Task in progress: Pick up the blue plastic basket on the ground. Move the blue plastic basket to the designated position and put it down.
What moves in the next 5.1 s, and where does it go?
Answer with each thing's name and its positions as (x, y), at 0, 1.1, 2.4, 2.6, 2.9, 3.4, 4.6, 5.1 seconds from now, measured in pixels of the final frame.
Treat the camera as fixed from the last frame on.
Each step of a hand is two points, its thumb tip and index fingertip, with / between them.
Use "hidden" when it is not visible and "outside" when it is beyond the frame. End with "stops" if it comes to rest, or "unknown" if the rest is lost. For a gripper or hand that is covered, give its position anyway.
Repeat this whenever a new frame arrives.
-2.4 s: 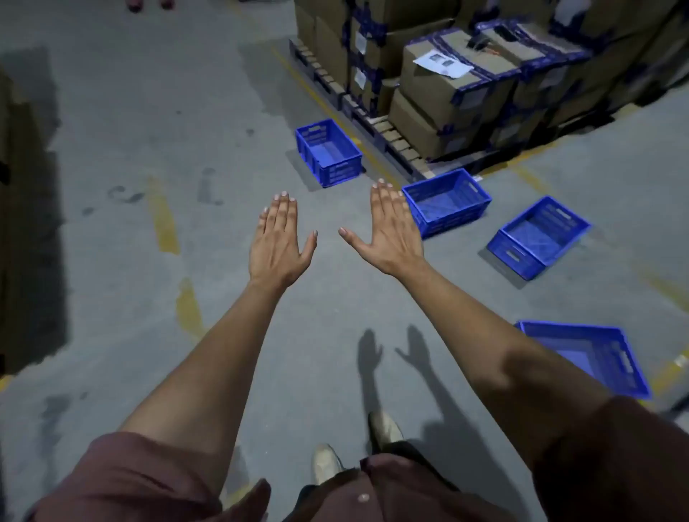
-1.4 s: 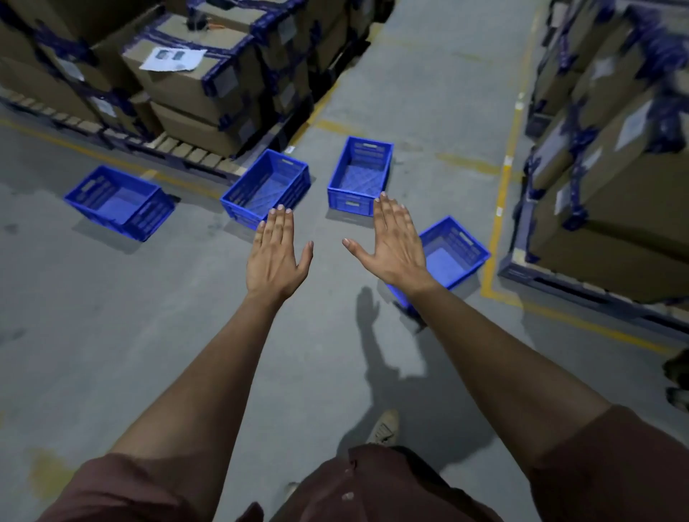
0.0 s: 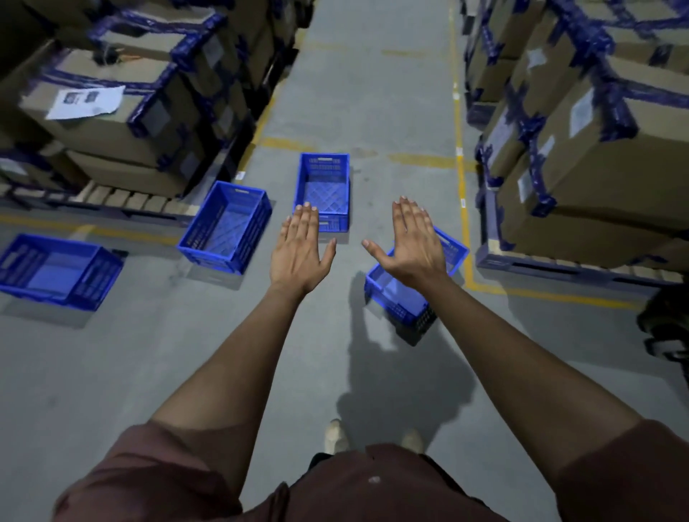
blue plastic basket with solid bottom: (411, 286) (411, 286) (419, 266) (420, 265) (421, 257) (425, 211) (269, 346) (90, 447)
left hand: (331, 242)/(308, 210) (421, 273)/(424, 276) (384, 296)/(386, 304) (387, 291)/(391, 299) (393, 290)/(392, 291) (394, 263)/(388, 265) (234, 487)/(223, 495) outside
right hand: (368, 241)/(399, 204) (504, 200)/(509, 211) (434, 225)/(442, 238) (433, 225)/(442, 237) (435, 215)/(445, 228) (440, 156)/(447, 171) (255, 232)/(276, 252) (66, 309)/(106, 326)

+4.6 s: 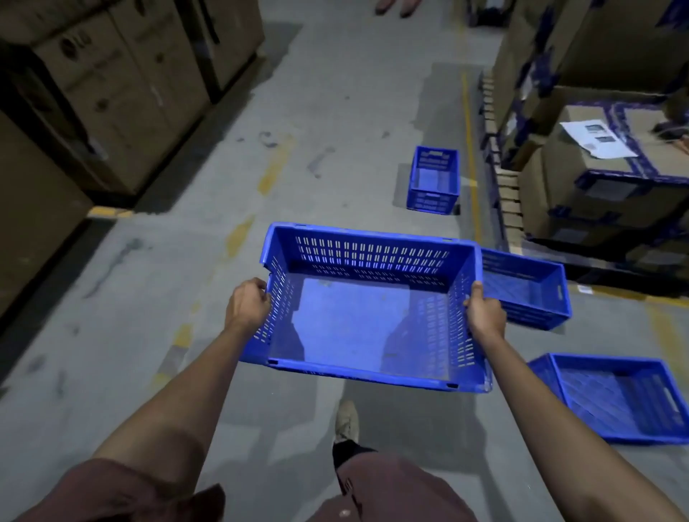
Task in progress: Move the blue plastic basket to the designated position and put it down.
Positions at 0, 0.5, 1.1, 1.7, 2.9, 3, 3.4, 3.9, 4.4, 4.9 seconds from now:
blue plastic basket with solid bottom: (366, 312) (302, 209) (241, 141) (207, 108) (197, 157) (197, 160) (203, 178) (205, 190) (201, 164) (201, 164)
left hand: (267, 296)/(264, 290) (218, 211)/(217, 209) (177, 144)/(175, 143) (152, 123)/(150, 124) (162, 176)/(159, 177) (166, 180)/(163, 181) (183, 202)/(180, 205) (195, 214)/(189, 221) (171, 159)/(166, 165) (179, 79)/(175, 73)
right hand: (478, 282)/(463, 311) (386, 175)/(378, 200) (306, 114)/(302, 138) (256, 79)/(259, 100) (233, 134)/(233, 134) (229, 135)/(228, 134) (219, 154)/(226, 152) (217, 161)/(225, 160) (201, 112)/(212, 111) (211, 59)/(236, 57)

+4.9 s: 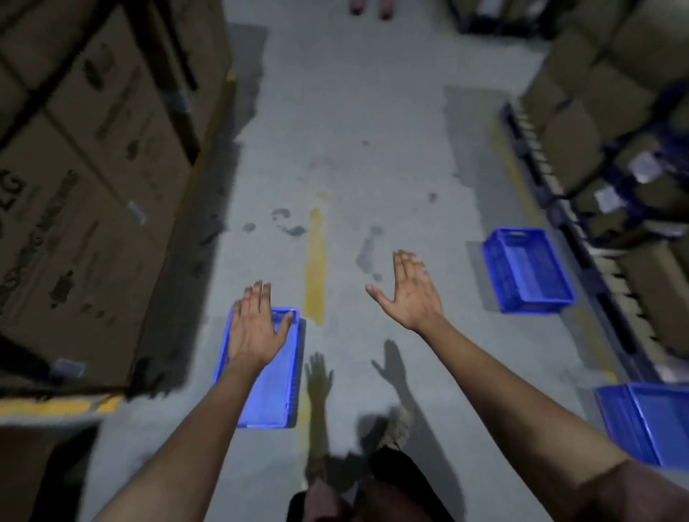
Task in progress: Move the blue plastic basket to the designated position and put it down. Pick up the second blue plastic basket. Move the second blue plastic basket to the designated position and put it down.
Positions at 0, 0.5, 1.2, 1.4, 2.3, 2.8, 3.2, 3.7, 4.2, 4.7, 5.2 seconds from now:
left hand: (289, 313)/(264, 288) (551, 409)/(541, 357) outside outside outside outside outside outside outside outside outside
right hand: (369, 283)/(400, 255) (687, 491)/outside outside outside outside outside outside outside outside outside outside

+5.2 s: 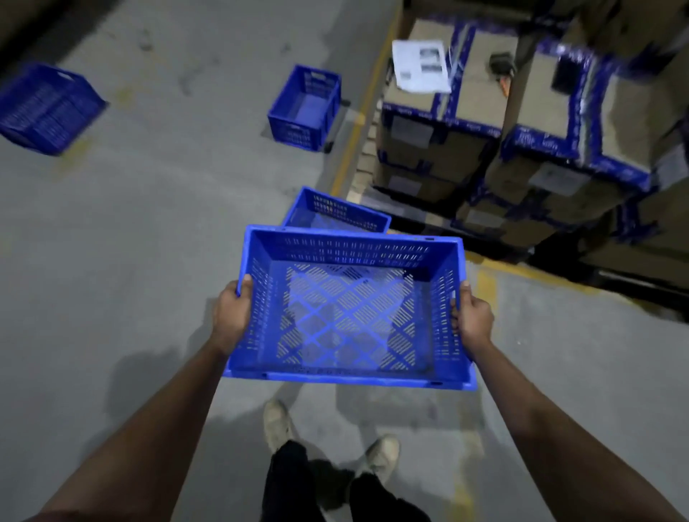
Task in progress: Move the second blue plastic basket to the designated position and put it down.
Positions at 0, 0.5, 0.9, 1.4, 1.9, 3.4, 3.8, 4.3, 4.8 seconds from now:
blue plastic basket with lattice bottom: (351, 309) (229, 263) (138, 207) (77, 106) (15, 35) outside outside (16, 74) (16, 75)
left hand: (247, 279)/(252, 295) (67, 242)/(93, 265) outside outside outside outside outside outside outside
right hand: (463, 281)/(451, 314) (327, 207)/(323, 243) (218, 130)/(221, 164) (135, 20)/(144, 53) outside outside outside/(7, 4) (24, 32)/(37, 43) (24, 31)/(39, 43)

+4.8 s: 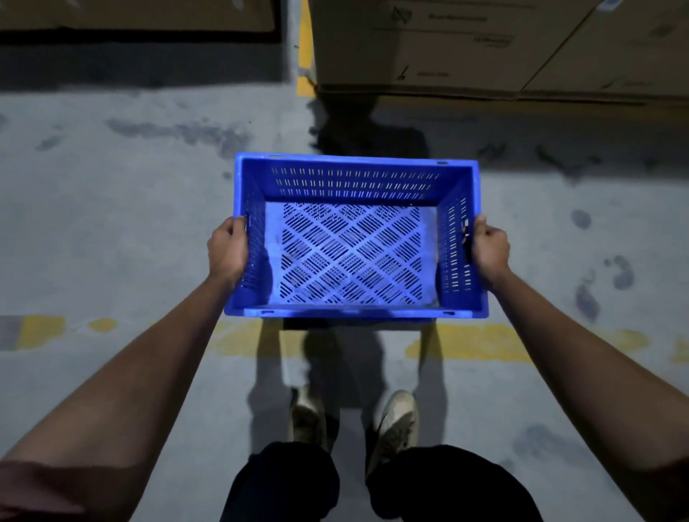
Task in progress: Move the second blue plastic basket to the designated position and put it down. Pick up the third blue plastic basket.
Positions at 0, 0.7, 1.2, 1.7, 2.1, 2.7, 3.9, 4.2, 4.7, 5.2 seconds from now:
left hand: (240, 222)/(251, 234) (244, 214)/(253, 226) (263, 198)/(232, 169) outside unknown
right hand: (480, 215)/(465, 242) (482, 220)/(464, 246) (464, 198)/(502, 188) unknown

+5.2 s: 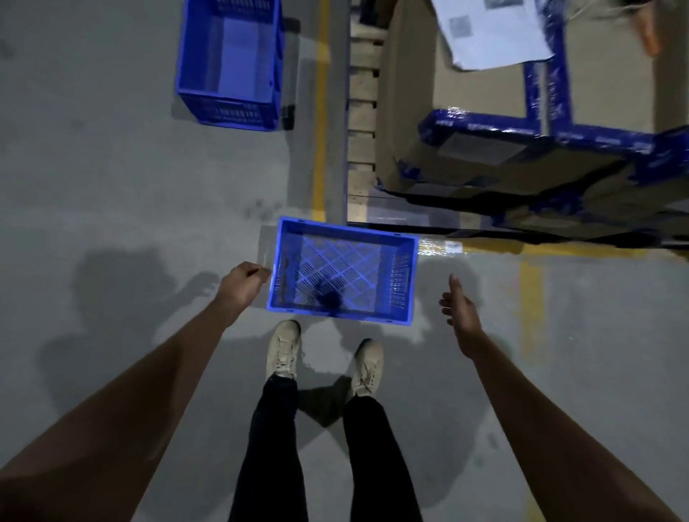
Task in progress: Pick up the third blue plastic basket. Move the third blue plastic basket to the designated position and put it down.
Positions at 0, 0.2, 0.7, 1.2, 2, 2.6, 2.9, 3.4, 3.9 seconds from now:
blue plastic basket with lattice bottom: (343, 270) (343, 270) (347, 274) (346, 264) (146, 226) outside outside outside outside
left hand: (267, 273)/(266, 275) (286, 257)/(285, 260) (283, 261)/(273, 258) (259, 252)/(253, 252) outside unknown
right hand: (455, 273)/(437, 300) (432, 262)/(424, 285) (407, 259)/(402, 277) (425, 249)/(425, 268) (346, 26)/(365, 140) outside outside outside outside

